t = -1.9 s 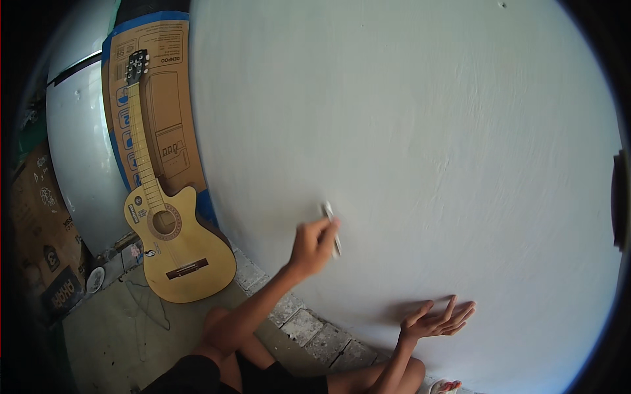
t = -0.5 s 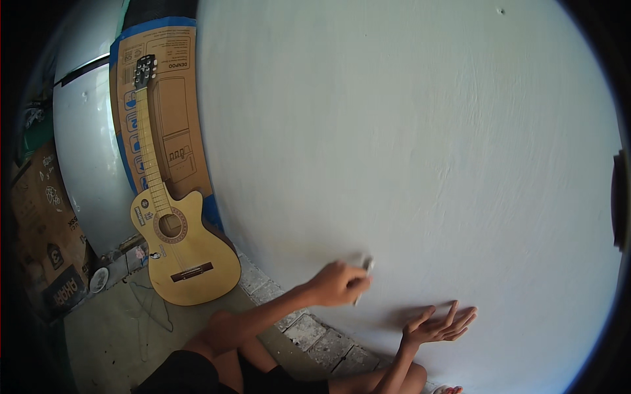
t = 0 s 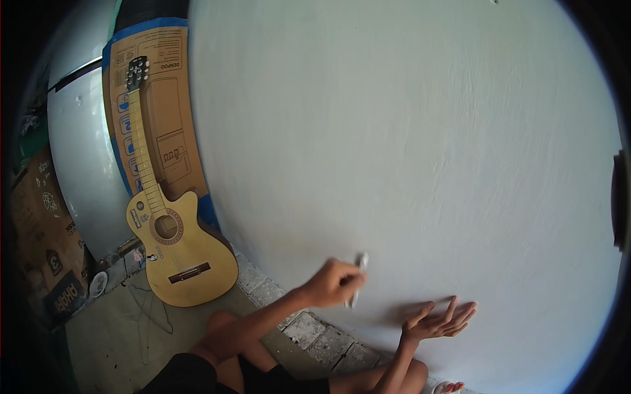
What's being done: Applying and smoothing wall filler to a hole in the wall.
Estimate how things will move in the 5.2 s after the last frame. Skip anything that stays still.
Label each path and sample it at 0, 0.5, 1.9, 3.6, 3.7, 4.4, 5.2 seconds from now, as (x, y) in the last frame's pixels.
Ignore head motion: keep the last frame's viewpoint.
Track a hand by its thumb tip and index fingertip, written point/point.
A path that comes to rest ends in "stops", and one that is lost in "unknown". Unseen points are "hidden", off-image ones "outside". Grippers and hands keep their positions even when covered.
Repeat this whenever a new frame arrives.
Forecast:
folded piece of sandpaper: (358, 279) (320, 219) (357, 260) (353, 295) (341, 267) (338, 258) (318, 236)
left hand: (359, 271)/(348, 282) (330, 218)/(327, 241) (352, 245)/(344, 265) (359, 291)/(345, 303) (340, 256)/(331, 277) (338, 252)/(330, 272) (315, 225)/(306, 249)
right hand: (436, 304)/(460, 297) (435, 302)/(459, 296) (436, 304)/(460, 297) (436, 306)/(461, 298) (433, 308)/(458, 297) (426, 321)/(458, 298) (415, 322)/(453, 299)

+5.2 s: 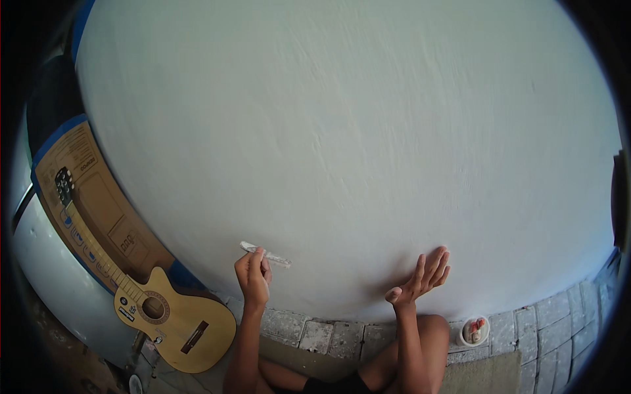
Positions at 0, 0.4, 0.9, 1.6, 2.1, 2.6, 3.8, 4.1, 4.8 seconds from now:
folded piece of sandpaper: (266, 255) (252, 246) (266, 240) (307, 272) (283, 259) (356, 342) (355, 332) (379, 304) (345, 141)
left hand: (258, 247)/(262, 271) (246, 238)/(251, 261) (257, 233)/(262, 256) (305, 266)/(305, 287) (277, 252)/(286, 273) (359, 341)/(350, 350) (355, 344)/(352, 326) (367, 341)/(353, 321) (350, 335)/(341, 319)
right hand: (396, 289)/(423, 250) (390, 289)/(413, 249) (397, 286)/(419, 247) (400, 282)/(424, 247) (400, 277)/(423, 246) (407, 273)/(431, 243) (358, 328)/(360, 331) (381, 308)/(384, 296) (355, 155)/(336, 152)

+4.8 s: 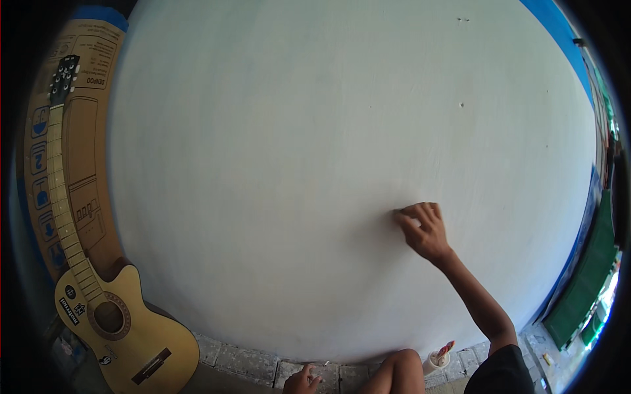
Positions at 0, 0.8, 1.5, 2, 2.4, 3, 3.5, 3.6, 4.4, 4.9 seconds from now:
folded piece of sandpaper: (406, 213) (411, 217) (421, 221) (419, 215) (398, 246) (418, 232) (414, 244) (427, 216) (454, 168) (437, 162)
left hand: (316, 377)/(306, 363) (317, 377)/(312, 365) (321, 387)/(315, 382) (318, 384)/(313, 375) (316, 379)/(311, 371) (316, 385)/(311, 375) (318, 386)/(312, 375) (316, 387)/(311, 376) (309, 382)/(302, 371) (311, 382)/(305, 372)
right hand: (406, 223)/(401, 218) (414, 227)/(403, 224) (423, 228)/(416, 227) (422, 223)/(415, 221) (405, 247)/(402, 253) (421, 238)/(418, 238) (417, 249)/(412, 252) (428, 223)/(426, 219) (449, 172)/(450, 164) (432, 165)/(433, 162)

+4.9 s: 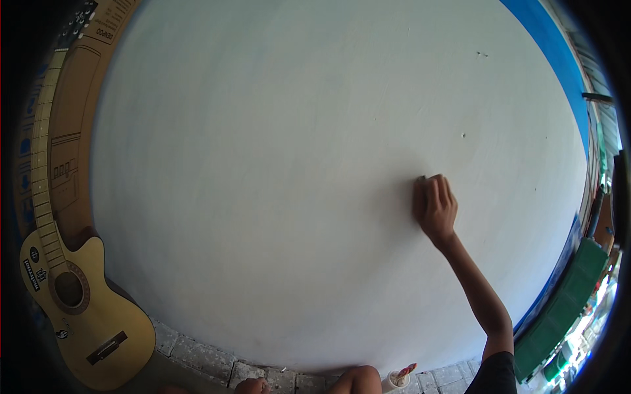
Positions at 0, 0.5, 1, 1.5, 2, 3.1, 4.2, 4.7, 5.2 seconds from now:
folded piece of sandpaper: (426, 184) (438, 174) (437, 174) (396, 226) (392, 258) (284, 377) (278, 381) (265, 371) (262, 249)
left hand: (266, 386)/(261, 376) (268, 386)/(261, 388) (269, 390)/(265, 380) (271, 391)/(264, 386) (268, 390)/(262, 384) (277, 386)/(277, 379) (280, 384)/(276, 378) (268, 376)/(268, 366) (267, 260)/(263, 239)
right hand: (420, 186)/(422, 184) (434, 178)/(431, 173) (436, 180)/(434, 168) (398, 236)/(392, 232) (398, 262)/(391, 259) (286, 375)/(290, 371) (284, 383)/(285, 384) (351, 337)/(367, 321) (452, 182)/(479, 168)

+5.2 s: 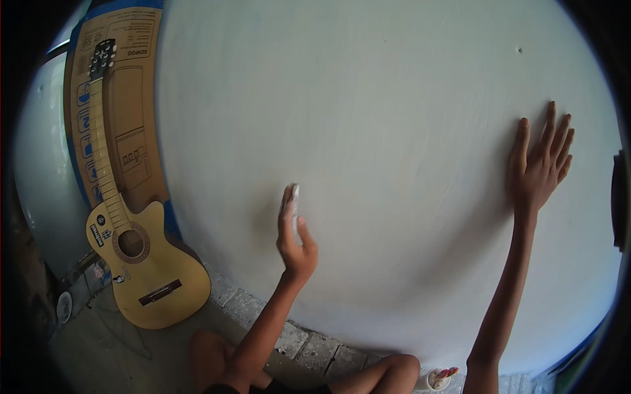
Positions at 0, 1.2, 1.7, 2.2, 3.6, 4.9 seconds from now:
folded piece of sandpaper: (294, 205) (316, 185) (317, 187) (312, 186) (375, 221) (410, 192)
left hand: (300, 217)/(293, 195) (317, 204)/(321, 182) (320, 205)/(324, 184) (311, 203)/(318, 186) (351, 225)/(382, 223) (395, 206)/(417, 209)
right hand: (521, 124)/(553, 104) (501, 166)/(528, 137) unknown

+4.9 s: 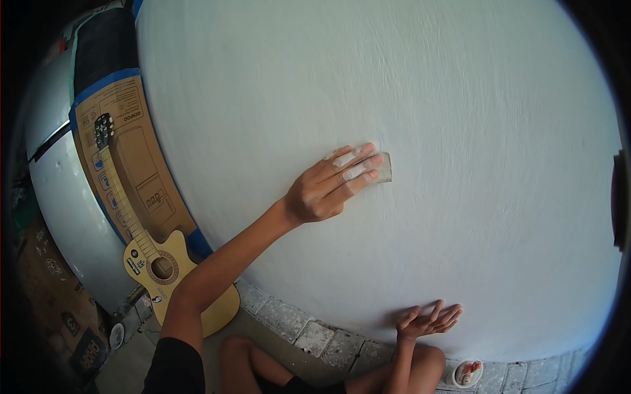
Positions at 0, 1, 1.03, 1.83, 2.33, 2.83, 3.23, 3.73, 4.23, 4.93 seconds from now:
folded piece of sandpaper: (369, 168) (370, 182) (373, 187) (370, 183) (375, 189) (381, 194) (361, 182) (384, 228) (366, 175) (377, 191)
left hand: (358, 188)/(379, 185) (348, 195)/(377, 195) (346, 191)/(376, 189) (344, 198)/(378, 195) (341, 197)/(376, 189) (357, 201)/(385, 199) (337, 192)/(363, 184) (360, 223)/(390, 232) (348, 190)/(376, 186) (352, 195)/(380, 196)

